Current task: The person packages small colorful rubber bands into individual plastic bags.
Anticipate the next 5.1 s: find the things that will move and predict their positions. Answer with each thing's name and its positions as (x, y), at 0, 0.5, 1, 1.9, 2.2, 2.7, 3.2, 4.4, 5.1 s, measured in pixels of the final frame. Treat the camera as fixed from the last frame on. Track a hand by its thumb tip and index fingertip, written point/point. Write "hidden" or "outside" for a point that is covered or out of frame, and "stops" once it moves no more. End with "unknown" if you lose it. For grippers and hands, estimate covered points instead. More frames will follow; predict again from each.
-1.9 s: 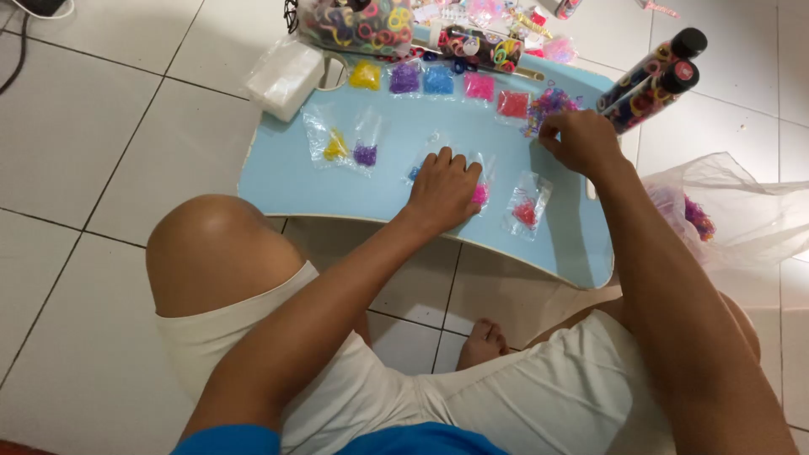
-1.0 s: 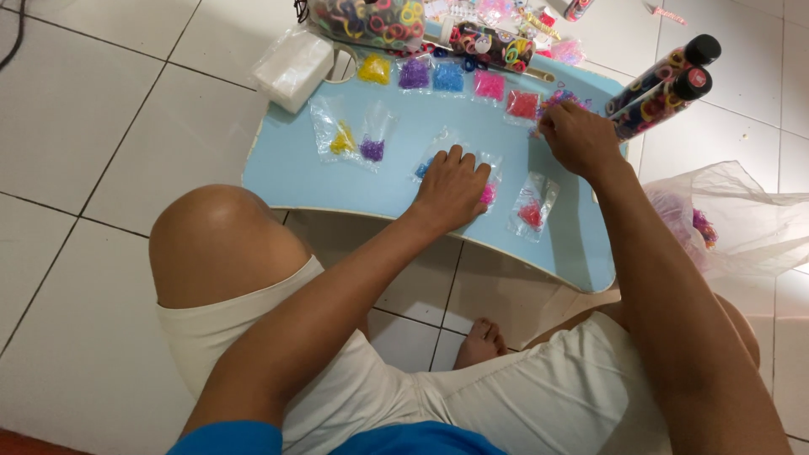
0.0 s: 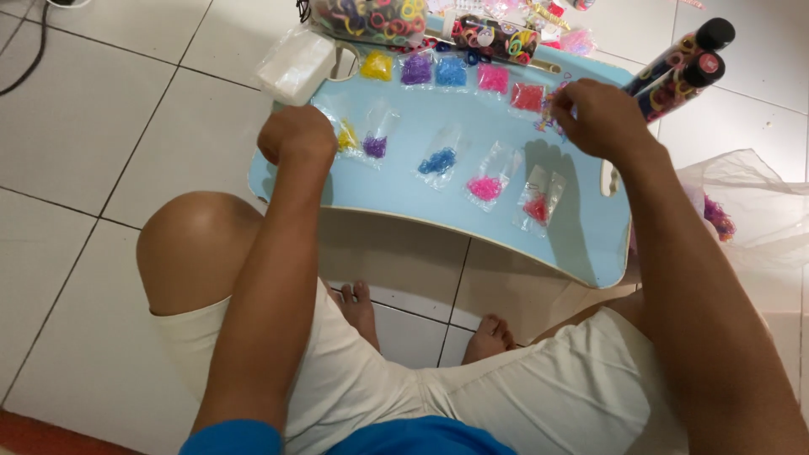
small clear bag of yellow rubber bands: (344, 133) (339, 127) (341, 127) (484, 141) (496, 150) (497, 150) (478, 125) (341, 142) (351, 141)
left hand: (310, 153)/(311, 148) (308, 128)/(304, 121) (310, 120)/(309, 105) (479, 127)/(472, 112) (490, 136)/(485, 127) (492, 136)/(485, 125) (470, 111)/(463, 94) (314, 122)/(321, 122) (324, 121)/(327, 121)
right hand: (558, 110)/(561, 117) (582, 94)/(590, 102) (588, 87)/(592, 91) (534, 104)/(537, 104) (525, 123)/(527, 120) (528, 120)/(519, 121) (551, 96)/(550, 92) (566, 135)/(572, 135) (564, 135)/(572, 131)

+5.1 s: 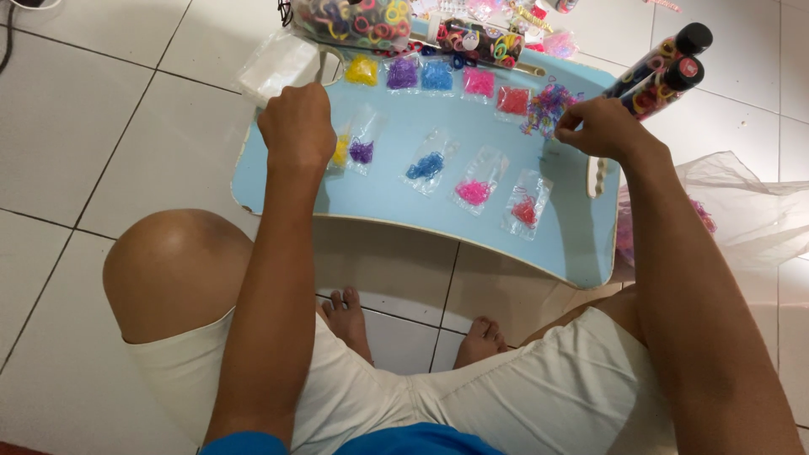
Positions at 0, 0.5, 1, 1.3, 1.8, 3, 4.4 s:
small clear bag of yellow rubber bands: (340, 145) (428, 142) (469, 148) (484, 153) (470, 145) (300, 144) (300, 144)
left hand: (312, 125)/(315, 126) (416, 128)/(414, 112) (454, 138)/(457, 122) (471, 146)/(472, 127) (458, 135)/(462, 119) (446, 163)/(439, 143) (464, 182)/(465, 172)
right hand: (552, 137)/(559, 133) (534, 109)/(538, 119) (527, 115)/(529, 119) (516, 125)/(515, 123) (535, 100)/(525, 98) (548, 148)/(556, 132) (532, 133)/(527, 121)

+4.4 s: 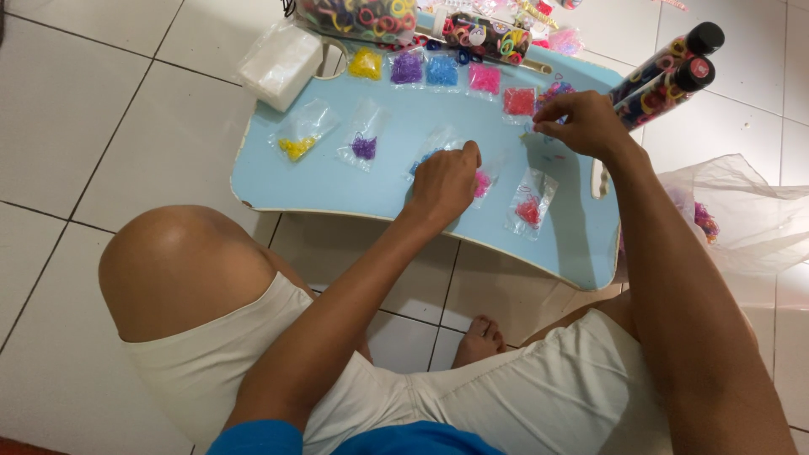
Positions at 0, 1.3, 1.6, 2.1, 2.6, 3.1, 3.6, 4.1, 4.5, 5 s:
left hand: (468, 180)/(469, 169) (532, 140)/(525, 143) (518, 142)/(513, 131) (517, 126)/(511, 126) (513, 135)/(518, 146) (559, 103)/(554, 108) (560, 105)/(555, 112) (490, 192)/(468, 143) (366, 130)/(333, 105) (316, 144)/(278, 121)
right hand: (537, 131)/(533, 119) (551, 103)/(560, 95) (554, 106)/(561, 99) (559, 121)/(558, 113) (552, 127)/(552, 121) (562, 105)/(562, 97) (559, 109)/(560, 105) (537, 141)/(536, 137) (534, 135)/(531, 132) (535, 132)/(532, 130)

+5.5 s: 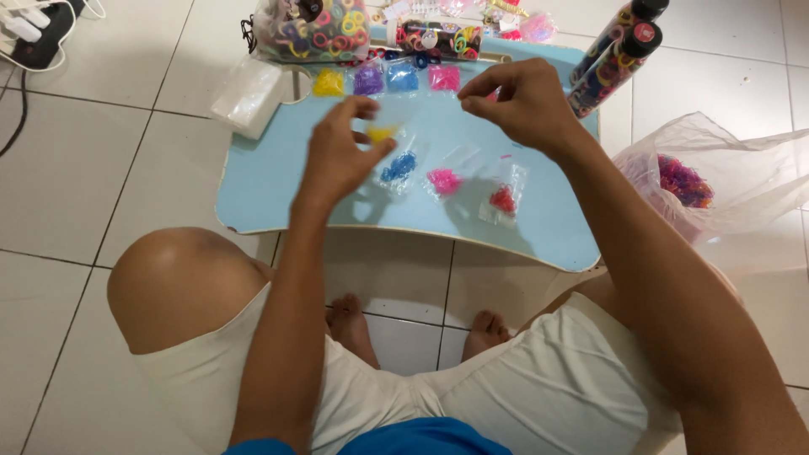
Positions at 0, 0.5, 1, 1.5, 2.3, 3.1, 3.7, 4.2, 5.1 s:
small clear bag of yellow rubber bands: (386, 129) (443, 143) (390, 128) (286, 155) (257, 165) stops
small clear bag of blue rubber bands: (399, 166) (399, 166) (399, 166) (399, 166) (399, 166) (412, 161) (417, 159) (391, 135) (399, 145)
left hand: (395, 144)/(377, 111) (446, 163)/(437, 132) (402, 138)/(384, 108) (276, 177)/(267, 172) (339, 156)/(309, 134) (413, 178)/(401, 141) (412, 179)/(409, 142) (411, 139)/(397, 112) (407, 149)/(405, 116)
right hand: (463, 102)/(463, 100) (465, 120)/(466, 110) (501, 84)/(497, 75) (517, 140)/(520, 139) (501, 117)/(503, 116) (448, 134)/(451, 133) (432, 141)/(433, 141) (503, 94)/(499, 92) (502, 124)/(500, 118)

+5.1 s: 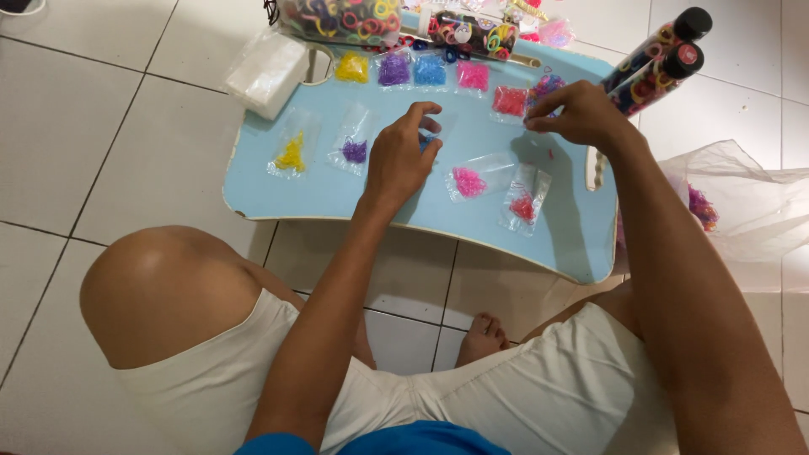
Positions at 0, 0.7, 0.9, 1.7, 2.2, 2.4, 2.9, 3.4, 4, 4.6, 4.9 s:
small clear bag of blue rubber bands: (429, 139) (429, 143) (430, 144) (431, 138) (439, 149) (443, 148) (445, 150) (446, 151) stops
tiny blue rubber band: hidden (476, 130) (476, 130) (465, 124) (456, 120) (456, 128) (459, 112) (461, 120) (469, 113) (468, 120) (469, 124)
left hand: (436, 145)/(439, 110) (433, 149)/(436, 110) (433, 151)/(436, 113) (436, 147)/(431, 92) (447, 154)/(452, 103) (447, 148)/(452, 100) (451, 137)/(439, 83) (452, 139)/(440, 85) (453, 140)/(439, 86) (452, 139)/(443, 86) (455, 145)/(456, 90)
right hand: (529, 128)/(526, 121) (499, 142)/(493, 131) (489, 133)/(485, 125) (477, 133)/(481, 132) (463, 118)/(461, 119) (458, 125)/(458, 128) (464, 114)/(465, 113) (465, 124)/(468, 120) (474, 115)/(477, 116) (473, 119)/(473, 120) (473, 126)/(472, 130)

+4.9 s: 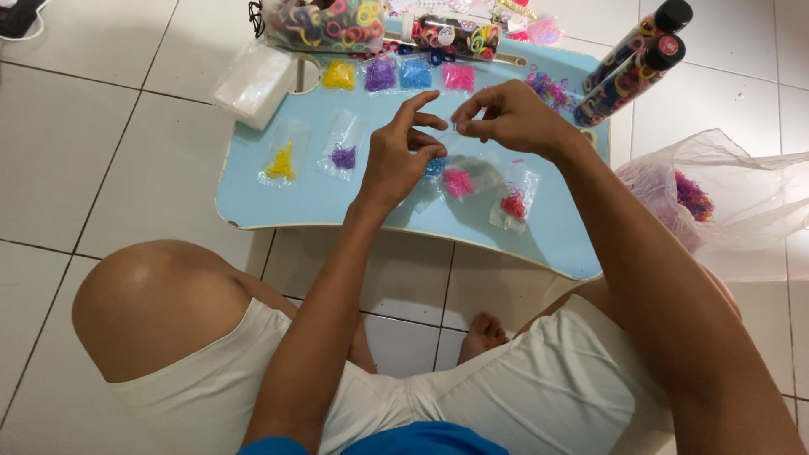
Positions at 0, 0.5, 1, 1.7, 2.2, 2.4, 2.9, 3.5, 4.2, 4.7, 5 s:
small clear bag of blue rubber bands: (436, 161) (438, 160) (433, 147) (396, 115) (389, 100) (401, 104) (444, 147) (455, 159) (461, 169) (442, 149) (412, 136)
left hand: (440, 149)/(438, 95) (443, 153)/(442, 97) (450, 165)/(442, 109) (419, 126)/(394, 92) (408, 114)/(388, 83) (415, 125)/(406, 91) (447, 166)/(453, 140) (458, 179)/(466, 142) (466, 189)/(478, 147) (445, 171)/(456, 129) (433, 142)/(426, 123)
right hand: (457, 129)/(457, 134) (452, 130)/(452, 136) (449, 117)/(446, 119) (424, 227)/(424, 214) (460, 222)/(459, 239) (448, 226)/(450, 235) (489, 117)/(488, 115) (480, 136)/(464, 136) (507, 170)/(461, 156) (546, 73)/(519, 68) (551, 133)/(536, 124)

